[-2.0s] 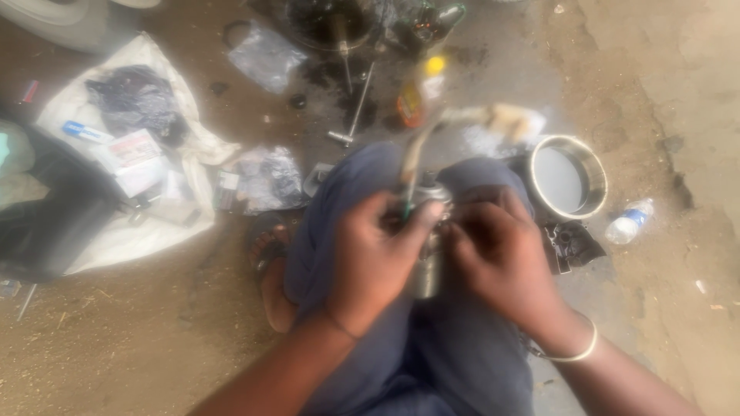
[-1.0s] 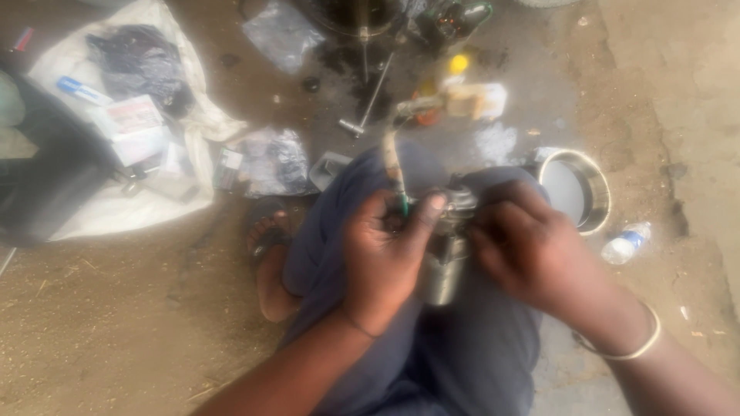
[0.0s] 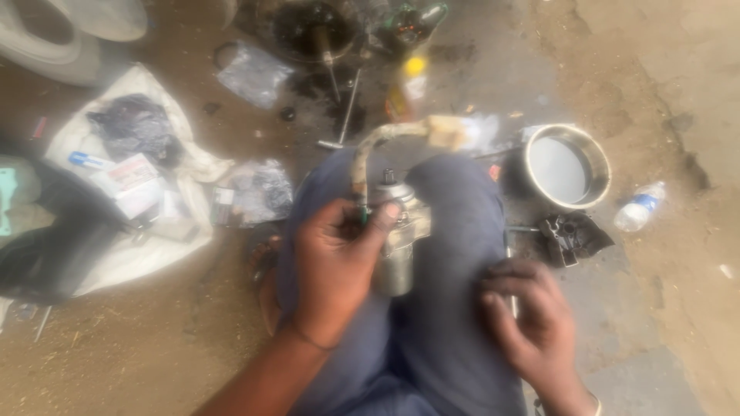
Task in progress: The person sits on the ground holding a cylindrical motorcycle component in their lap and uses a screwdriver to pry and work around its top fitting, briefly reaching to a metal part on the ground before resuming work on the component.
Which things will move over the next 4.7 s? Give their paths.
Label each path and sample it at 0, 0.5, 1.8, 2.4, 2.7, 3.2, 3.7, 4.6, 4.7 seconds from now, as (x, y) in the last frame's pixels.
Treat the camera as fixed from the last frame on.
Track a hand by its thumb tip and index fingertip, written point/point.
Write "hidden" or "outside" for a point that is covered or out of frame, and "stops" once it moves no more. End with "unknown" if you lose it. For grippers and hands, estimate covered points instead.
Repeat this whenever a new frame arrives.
green-handled screwdriver with yellow shaft: hidden hidden (555, 308) (527, 299) (532, 290) (519, 283) (522, 291) (509, 277) (504, 276)
left hand: (394, 211)/(387, 225) (396, 212)/(386, 226) (396, 211)/(393, 223) (393, 212)/(389, 227) (394, 213)/(388, 232) (393, 210)/(390, 230) (390, 209)/(387, 235) (377, 203)/(382, 229) (378, 204)/(384, 229)
right hand: (488, 297)/(487, 289) (509, 286)/(511, 286) (597, 342)/(605, 330) (562, 348)/(573, 324) (585, 340)/(579, 334) (577, 350)/(591, 312) (570, 367)/(600, 307) (552, 335)/(588, 280) (566, 322)/(588, 305)

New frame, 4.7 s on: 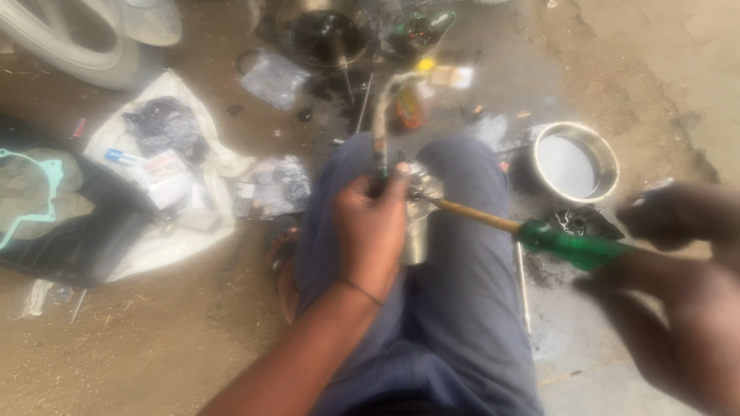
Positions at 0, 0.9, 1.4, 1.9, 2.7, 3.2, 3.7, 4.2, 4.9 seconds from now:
green-handled screwdriver with yellow shaft: (519, 230) (519, 234) (518, 235) (517, 241) (514, 245) (508, 243) (512, 242) (540, 227) (523, 252)
left hand: (403, 170)/(408, 194) (401, 174)/(404, 200) (390, 171)/(399, 195) (413, 177)/(403, 175) (415, 195)/(412, 176) (414, 192)/(425, 178) (409, 199)/(418, 183) (417, 192)/(424, 176) (409, 202)/(417, 184)
right hand: (577, 266)/(597, 248) (562, 281)/(593, 234) (558, 290)/(589, 243) (567, 280)/(580, 266) (568, 296)/(574, 273) (553, 285)/(570, 275) (552, 279)/(580, 269) (600, 274)/(619, 245) (560, 306)/(583, 270)

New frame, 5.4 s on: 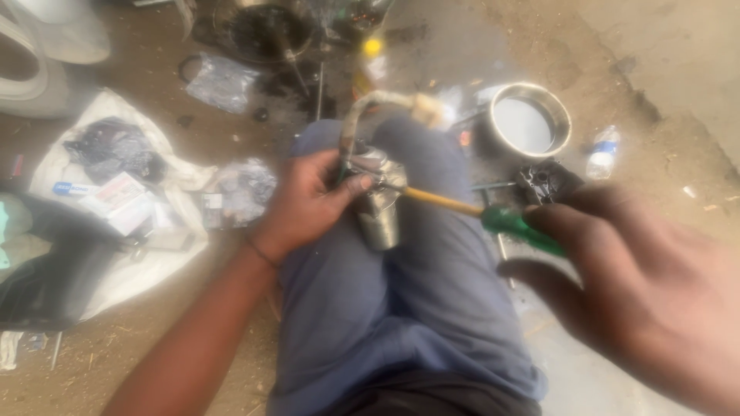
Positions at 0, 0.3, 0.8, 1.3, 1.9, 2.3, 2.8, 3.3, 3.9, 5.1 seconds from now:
cylindrical metal starter motor with cable: (378, 200) (379, 203) (376, 204) (380, 202) (380, 204) (380, 197) (387, 200) (376, 201) (382, 202) (392, 206)
green-handled screwdriver with yellow shaft: (483, 214) (487, 217) (486, 215) (484, 216) (496, 212) (495, 214) (485, 210) (486, 207) (506, 225) (483, 211)
left hand: (368, 181)/(375, 165) (370, 178)/(380, 165) (369, 173)/(378, 163) (370, 172)/(378, 162) (371, 173)/(379, 164) (370, 166)/(377, 157) (380, 169)/(387, 163) (373, 170)/(379, 165) (375, 174)/(382, 167) (372, 192)/(396, 171)
right hand: (523, 277)/(549, 218) (546, 276)/(543, 215) (540, 277)/(547, 230) (553, 281)/(546, 227) (550, 255)/(564, 233) (533, 270)/(526, 206) (529, 243)/(501, 218) (551, 238)/(503, 212) (529, 248)/(543, 232) (551, 270)/(500, 212)

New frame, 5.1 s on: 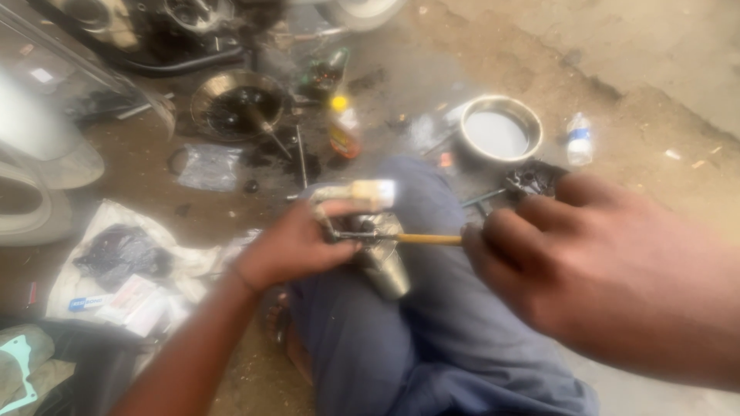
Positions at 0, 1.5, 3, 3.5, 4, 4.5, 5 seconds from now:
green-handled screwdriver with yellow shaft: (462, 240) (451, 223) (449, 221) (461, 228) (466, 225) (456, 225) (469, 224)
left hand: (358, 244)/(376, 217) (357, 231)/(367, 220) (341, 234)/(348, 223) (341, 246)/(341, 231) (339, 237)/(346, 230) (343, 245)/(349, 236) (349, 251)/(357, 219)
right hand: (541, 283)/(478, 239) (513, 248)/(473, 217) (514, 220)/(523, 237) (489, 227)/(510, 238) (505, 231)/(519, 234) (517, 211)/(516, 228) (511, 216)/(522, 238)

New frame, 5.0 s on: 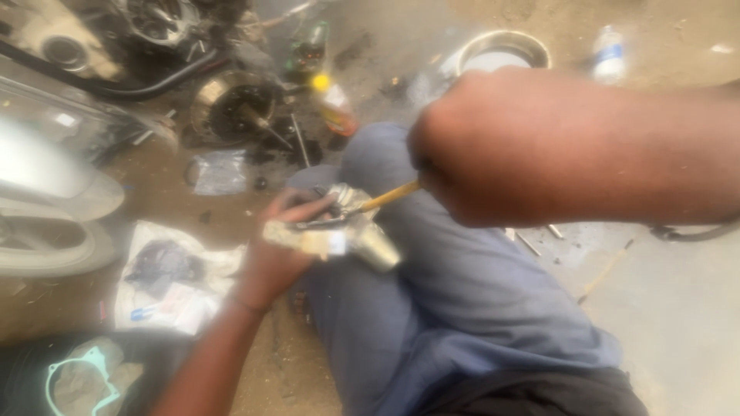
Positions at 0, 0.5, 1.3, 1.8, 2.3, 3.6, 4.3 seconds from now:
cylindrical metal starter motor with cable: (364, 231) (358, 230) (362, 225) (361, 228) (361, 233) (344, 234) (335, 243)
green-handled screwdriver with yellow shaft: (416, 186) (417, 182) (456, 183) (463, 185) (478, 192) (449, 195) (466, 198)
left hand: (334, 230)/(335, 198) (327, 235)/(346, 206) (324, 220)/(331, 209) (336, 211)/(340, 203) (329, 224)/(337, 207) stops
right hand: (457, 169)/(477, 190) (444, 166)/(466, 181) (486, 186)/(477, 182) (492, 185)/(479, 179) (496, 198)/(485, 178) (485, 202)/(456, 193) (492, 210)/(477, 198)

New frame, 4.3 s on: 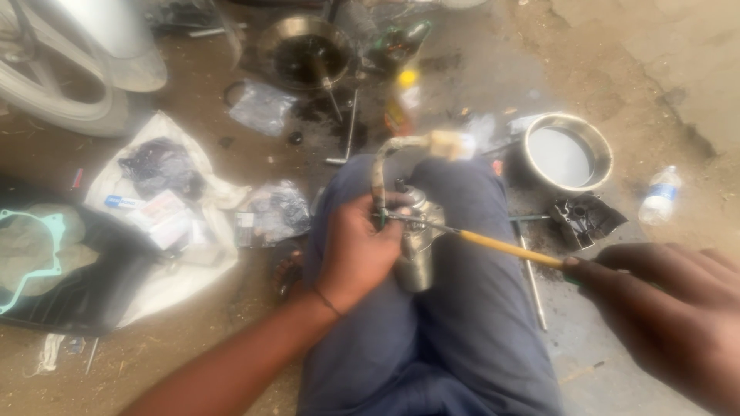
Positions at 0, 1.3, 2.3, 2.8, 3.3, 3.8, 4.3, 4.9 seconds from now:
cylindrical metal starter motor with cable: (414, 240) (405, 239) (410, 215) stops
green-handled screwdriver with yellow shaft: (562, 265) (592, 282) (631, 337) (597, 382) (578, 381) (524, 374) (523, 374) (507, 375)
left hand: (404, 218)/(412, 203) (390, 225)/(393, 194) (392, 307)/(396, 275) (390, 274)/(403, 265) (391, 273)/(405, 272) (380, 266)/(399, 259) (379, 264)/(397, 258) (407, 260)/(423, 252)
right hand: (583, 287)/(575, 269) (606, 308)/(602, 288) (640, 354)/(632, 336) unknown

